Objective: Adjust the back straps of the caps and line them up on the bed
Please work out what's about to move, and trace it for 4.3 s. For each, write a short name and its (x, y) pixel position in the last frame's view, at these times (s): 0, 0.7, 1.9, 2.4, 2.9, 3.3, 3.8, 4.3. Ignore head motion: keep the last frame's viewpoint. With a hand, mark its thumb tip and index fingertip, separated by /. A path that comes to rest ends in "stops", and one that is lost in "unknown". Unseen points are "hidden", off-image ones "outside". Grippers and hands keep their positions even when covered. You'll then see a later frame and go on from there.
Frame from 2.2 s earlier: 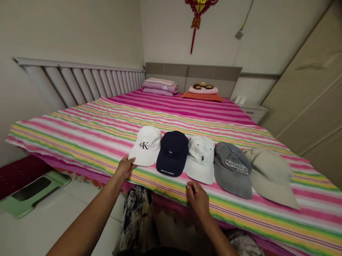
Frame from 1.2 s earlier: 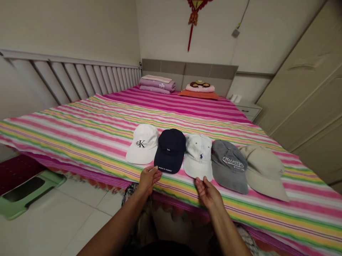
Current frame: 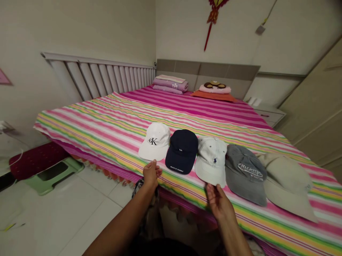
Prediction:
right hand: (213, 183)/(216, 185) (213, 183)/(215, 185) (181, 216)/(184, 221) (198, 213)/(196, 216) (208, 215)/(210, 224) (199, 224)/(201, 233) (196, 221)/(200, 229) (214, 213)/(213, 206)

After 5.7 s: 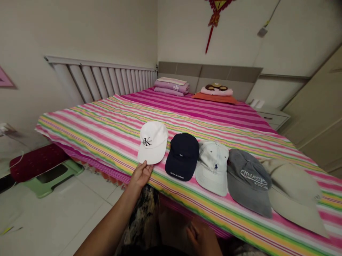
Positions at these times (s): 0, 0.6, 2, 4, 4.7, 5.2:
white CK cap: (152, 142) (193, 201) (198, 238) (146, 144) stops
navy cap: (182, 156) (182, 156) (182, 156) (183, 153) (183, 213) (189, 240)
left hand: (148, 162)/(146, 156) (167, 206)/(172, 200) (186, 191)/(181, 192) unknown
right hand: (188, 227)/(191, 237) (226, 194)/(216, 185) (226, 196)/(228, 204) (186, 171)/(188, 176) (204, 217)/(198, 203) (203, 207)/(203, 216)

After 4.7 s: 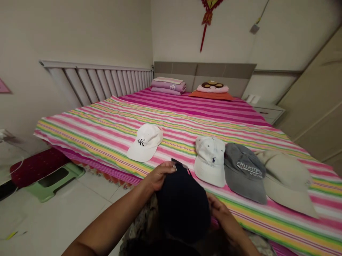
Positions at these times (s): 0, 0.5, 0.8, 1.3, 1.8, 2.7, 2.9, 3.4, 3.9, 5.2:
navy cap: (183, 203) (188, 223) (189, 221) (181, 209) (178, 194) (145, 140) stops
white polo logo cap: (211, 161) (211, 161) (211, 161) (211, 161) (211, 161) (211, 161) (209, 158) (196, 181) (205, 224) (197, 209)
left hand: (174, 170)/(176, 169) (193, 197)/(193, 191) (185, 184)/(183, 185) (165, 168)/(170, 171) (158, 190)/(158, 183) (134, 134)/(134, 132) (155, 150)/(154, 148) (179, 155)/(182, 154) (198, 184)/(200, 185) (180, 164)/(183, 166)
right hand: (203, 206)/(197, 194) (201, 195)/(201, 204) (217, 185)/(216, 193) (206, 195)/(202, 188) (211, 176)/(204, 172) (217, 185)/(218, 185) (216, 177)/(219, 175) (214, 215)/(205, 203) (215, 191)/(212, 194) (220, 192)/(217, 185)

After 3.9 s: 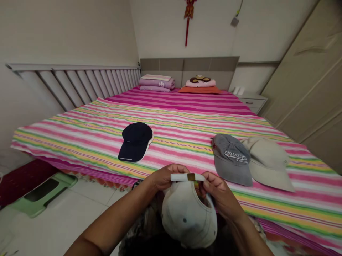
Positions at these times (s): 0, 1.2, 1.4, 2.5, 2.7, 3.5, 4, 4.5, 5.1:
white polo logo cap: (189, 212) (184, 199) (185, 200) (133, 138) stops
gray Always cap: (232, 158) (232, 158) (232, 158) hidden hidden (216, 160) (186, 195) (195, 214) (185, 211)
left hand: (186, 176)/(189, 177) (169, 159)/(173, 161) (168, 178)/(173, 181) (123, 140)/(125, 138) (122, 142)/(123, 141) (168, 162)/(174, 165) (182, 168)/(191, 163) (192, 183)/(196, 181) (186, 178)/(192, 182)
right hand: (202, 181)/(200, 184) (207, 181)/(205, 175) (208, 172)/(205, 168) (205, 186)/(202, 187) (205, 187)/(203, 187) (224, 177)/(224, 177) (212, 198)/(206, 195) (201, 187)/(202, 190) (198, 189)/(194, 183)

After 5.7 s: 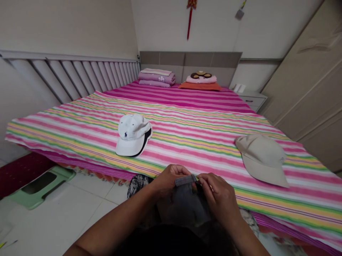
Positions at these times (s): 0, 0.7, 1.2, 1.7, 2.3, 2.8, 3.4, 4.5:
gray Always cap: (185, 203) (188, 205) (187, 207) (185, 207) (184, 205) (186, 207) (186, 207) (181, 174)
left hand: (193, 177)/(192, 178) (194, 182)/(192, 182) (195, 182)/(192, 183) (193, 180)/(190, 181) (190, 180)/(188, 180) (190, 182)/(189, 181) (179, 173)/(178, 173) (164, 190)/(164, 189)
right hand: (200, 179)/(197, 181) (201, 179)/(199, 188) (201, 176)/(200, 179) (199, 183)/(195, 182) (195, 182)/(191, 178) (198, 178)/(196, 181) (205, 175)/(210, 183) (197, 190)/(196, 186)

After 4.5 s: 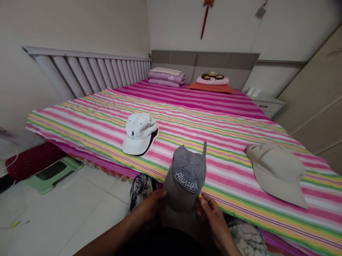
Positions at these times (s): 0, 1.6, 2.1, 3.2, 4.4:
gray Always cap: (186, 178) (138, 130) stops
beige cap: (278, 171) (278, 171) (245, 160) (196, 222) (194, 227)
left hand: (168, 193)/(167, 191) (117, 150)/(113, 148) (177, 166)/(179, 168) (193, 189)/(209, 174) (188, 184)/(186, 186)
right hand: (201, 197)/(201, 193) (287, 200)/(290, 200) (244, 188)/(249, 186) (232, 184)/(228, 184) (208, 178)/(211, 184)

